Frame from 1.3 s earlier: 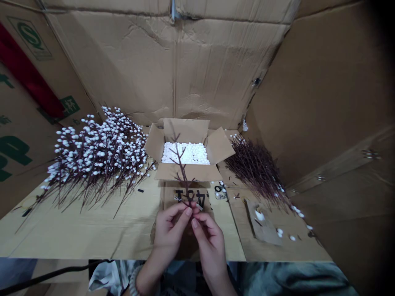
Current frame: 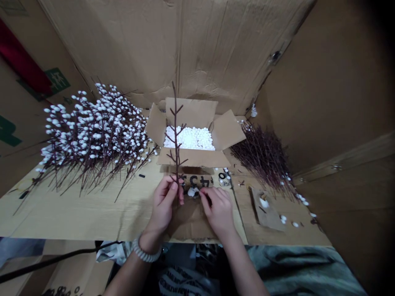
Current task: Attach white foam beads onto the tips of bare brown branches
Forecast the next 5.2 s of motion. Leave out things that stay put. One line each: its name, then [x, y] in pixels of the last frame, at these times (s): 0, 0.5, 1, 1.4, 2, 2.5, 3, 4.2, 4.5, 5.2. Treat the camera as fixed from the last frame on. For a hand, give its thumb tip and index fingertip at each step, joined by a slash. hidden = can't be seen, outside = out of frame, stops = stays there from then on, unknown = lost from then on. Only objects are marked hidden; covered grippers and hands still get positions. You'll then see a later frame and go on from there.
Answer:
bare brown branch: [177, 144] [177, 144] [186, 140] [189, 141] [190, 139] [191, 138] [195, 139] [212, 149] [210, 147] [203, 147]
small white glue applicator: [197, 190] [198, 190] [217, 184] [201, 174] [201, 172] [192, 174] [196, 175] [204, 172] [203, 174] [209, 177]
left hand: [177, 182]/[180, 184] [177, 182]/[181, 183] [180, 183]/[180, 182] [180, 184]/[180, 182] [180, 184]/[181, 183] [180, 185]/[181, 184] [180, 185]/[181, 183] [186, 187]/[186, 185] [185, 186]/[186, 184] [184, 183]/[188, 187]
right hand: [203, 192]/[199, 194] [203, 194]/[200, 195] [220, 189]/[220, 188] [204, 181]/[203, 180] [203, 178]/[202, 178] [198, 181]/[196, 181] [201, 181]/[199, 183] [207, 177]/[206, 179] [207, 181]/[206, 183] [211, 184]/[211, 185]

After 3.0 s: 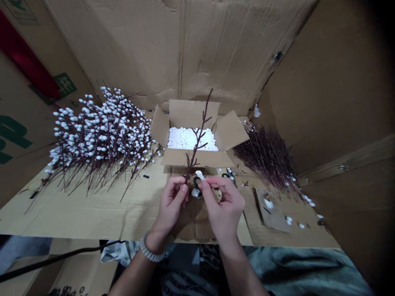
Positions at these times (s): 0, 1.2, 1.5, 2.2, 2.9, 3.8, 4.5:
bare brown branch: [199, 140] [216, 149] [214, 147] [207, 147] [205, 147] [206, 147] [208, 150]
small white glue applicator: [201, 175] [208, 172] [208, 174] [213, 177] [207, 179] [214, 174] [212, 171]
left hand: [185, 185]/[186, 184] [190, 187]/[191, 185] [189, 186]/[191, 184] [188, 183]/[193, 187] stops
right hand: [205, 181]/[203, 183] [211, 177]/[210, 179] [211, 181]/[210, 183] [215, 184]/[215, 185] [208, 186]/[207, 186] [215, 181]/[216, 181] [215, 178]/[215, 178]

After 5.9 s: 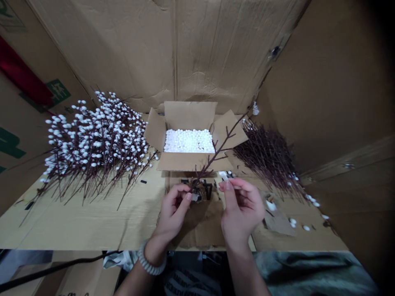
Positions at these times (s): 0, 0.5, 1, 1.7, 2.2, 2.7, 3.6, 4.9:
bare brown branch: [216, 155] [216, 153] [217, 154] [217, 155] [217, 162] [218, 165] [218, 168] [221, 165]
small white glue applicator: [223, 176] [220, 177] [222, 176] [224, 173] [230, 177] [220, 182] [232, 171] [222, 168]
right hand: [224, 182]/[227, 181] [223, 182]/[224, 181] [225, 182]/[226, 182] [225, 179]/[226, 179] [230, 184]/[232, 183] [224, 191]/[224, 190] [235, 180]/[236, 178] [229, 178]/[228, 176]

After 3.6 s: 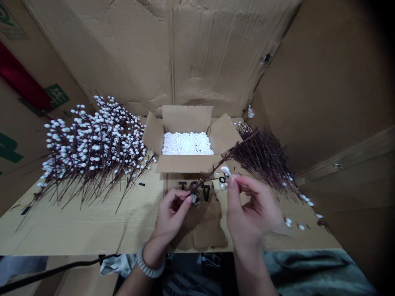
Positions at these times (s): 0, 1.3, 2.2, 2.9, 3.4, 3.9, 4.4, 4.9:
small white glue applicator: [226, 172] [218, 169] [244, 168] [235, 169] [237, 169] [241, 165] [254, 156] [245, 153]
right hand: [230, 181]/[231, 179] [224, 179]/[223, 177] [246, 178]/[247, 177] [240, 177]/[238, 177] [240, 177]/[241, 176] [246, 175]/[250, 172] [256, 164]/[260, 162] [249, 161]/[250, 159]

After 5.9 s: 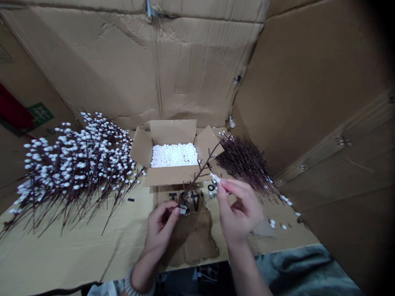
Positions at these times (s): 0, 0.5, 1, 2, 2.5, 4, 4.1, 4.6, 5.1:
small white glue applicator: [215, 178] [214, 180] [226, 183] [231, 170] [225, 161] [218, 168] stops
right hand: [219, 185]/[220, 184] [218, 188]/[217, 185] [227, 189]/[231, 188] [234, 177]/[237, 176] [228, 169]/[228, 166] [223, 174]/[220, 174] stops

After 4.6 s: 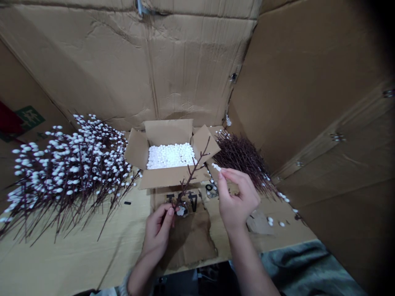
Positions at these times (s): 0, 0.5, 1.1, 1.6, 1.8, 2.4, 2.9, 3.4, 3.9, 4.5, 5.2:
bare brown branch: [193, 173] [191, 173] [192, 173] [191, 173] [191, 172] [191, 171] [191, 170] [230, 154] [220, 139] [218, 141] [211, 144]
small white glue applicator: [217, 168] [214, 168] [214, 170] [204, 182] [191, 197] [189, 209] [191, 209] stops
left hand: [173, 208]/[178, 214] [173, 208]/[178, 214] [173, 207]/[177, 214] [173, 208]/[177, 215] [173, 208]/[178, 214] [173, 207]/[177, 213] [177, 204]/[178, 222] [194, 186]/[201, 190] [164, 159]/[166, 156] [165, 162]/[167, 163] [162, 161]/[167, 156]
right hand: [221, 175]/[219, 174] [220, 175]/[216, 175] [218, 178]/[215, 177] [210, 186]/[207, 188] [197, 201]/[194, 205] [194, 208]/[192, 206] [181, 206]/[174, 203] [207, 176]/[205, 176] [214, 170]/[213, 174] [213, 171]/[212, 174] [210, 172]/[209, 175]

